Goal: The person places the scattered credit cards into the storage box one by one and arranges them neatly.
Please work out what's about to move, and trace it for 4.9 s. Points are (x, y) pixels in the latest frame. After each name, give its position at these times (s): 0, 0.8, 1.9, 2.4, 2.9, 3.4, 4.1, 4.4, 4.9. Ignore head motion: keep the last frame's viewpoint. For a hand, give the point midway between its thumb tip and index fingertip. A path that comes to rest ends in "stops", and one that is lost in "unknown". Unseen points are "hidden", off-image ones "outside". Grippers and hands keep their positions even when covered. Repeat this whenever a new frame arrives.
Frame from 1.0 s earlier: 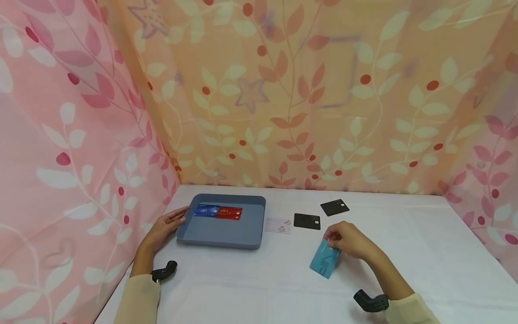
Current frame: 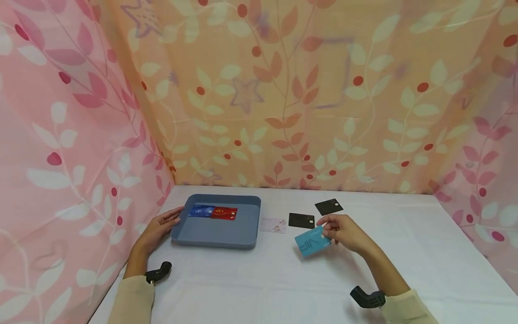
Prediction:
light blue credit card: (312, 241) (298, 236) (278, 219) (269, 211) (259, 206) (249, 206) (243, 207) (242, 208) (236, 210)
right hand: (320, 231) (308, 230) (287, 214) (279, 206) (269, 203) (257, 203) (250, 205) (249, 206) (244, 207)

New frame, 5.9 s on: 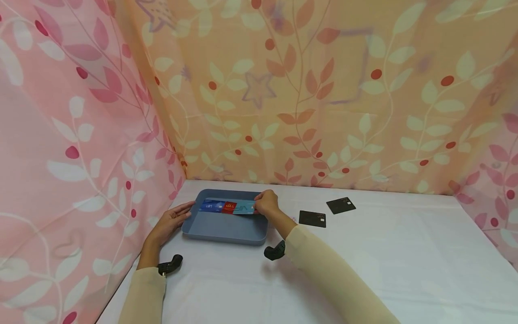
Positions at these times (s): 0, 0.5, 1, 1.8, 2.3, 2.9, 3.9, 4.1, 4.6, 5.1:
right hand: (253, 205) (254, 205) (256, 202) (253, 206) (249, 204) (252, 210) (277, 218) (284, 218) (299, 216) (313, 216)

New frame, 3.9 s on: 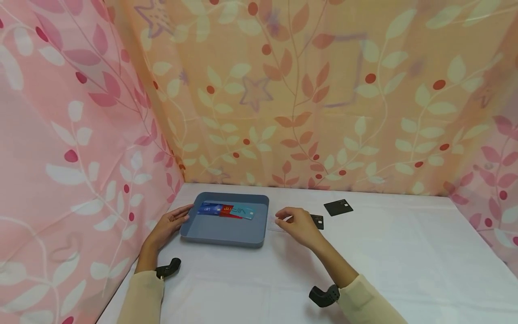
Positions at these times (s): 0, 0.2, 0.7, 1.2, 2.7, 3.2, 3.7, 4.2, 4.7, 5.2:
right hand: (275, 220) (282, 220) (297, 217) (310, 217) (316, 224) (318, 224) (318, 224) (318, 224) stops

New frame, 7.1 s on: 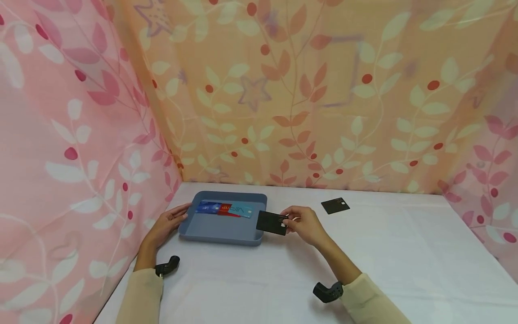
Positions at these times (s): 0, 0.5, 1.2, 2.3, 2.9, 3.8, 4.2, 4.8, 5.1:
black credit card: (272, 223) (255, 224) (241, 219) (232, 223) (226, 225) (215, 226) (209, 226) (204, 224) (203, 222)
right hand: (281, 221) (264, 222) (249, 215) (235, 219) (232, 221) (224, 224) (218, 225) (213, 223) (212, 222)

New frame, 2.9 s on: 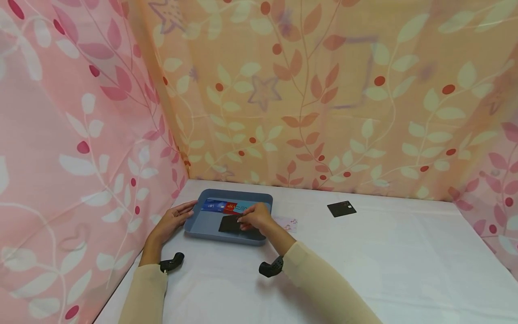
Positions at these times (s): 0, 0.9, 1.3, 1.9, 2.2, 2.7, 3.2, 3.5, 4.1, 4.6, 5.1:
black credit card: (231, 224) (221, 225) (215, 224) (210, 223) stops
right hand: (237, 220) (229, 223) (224, 224) (218, 222) (217, 220) (214, 220) (214, 220) (215, 220) (218, 221) (222, 220) (233, 224)

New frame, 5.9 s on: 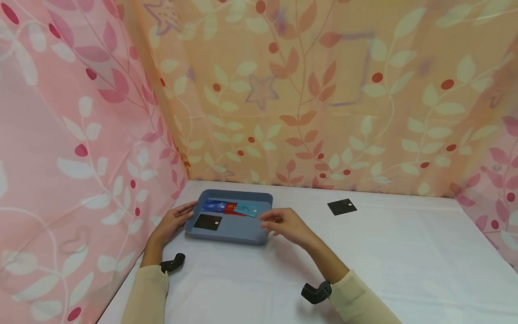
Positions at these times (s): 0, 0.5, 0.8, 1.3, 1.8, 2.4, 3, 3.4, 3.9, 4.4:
right hand: (259, 224) (271, 219) (276, 216) (287, 213) (292, 218) (293, 222) stops

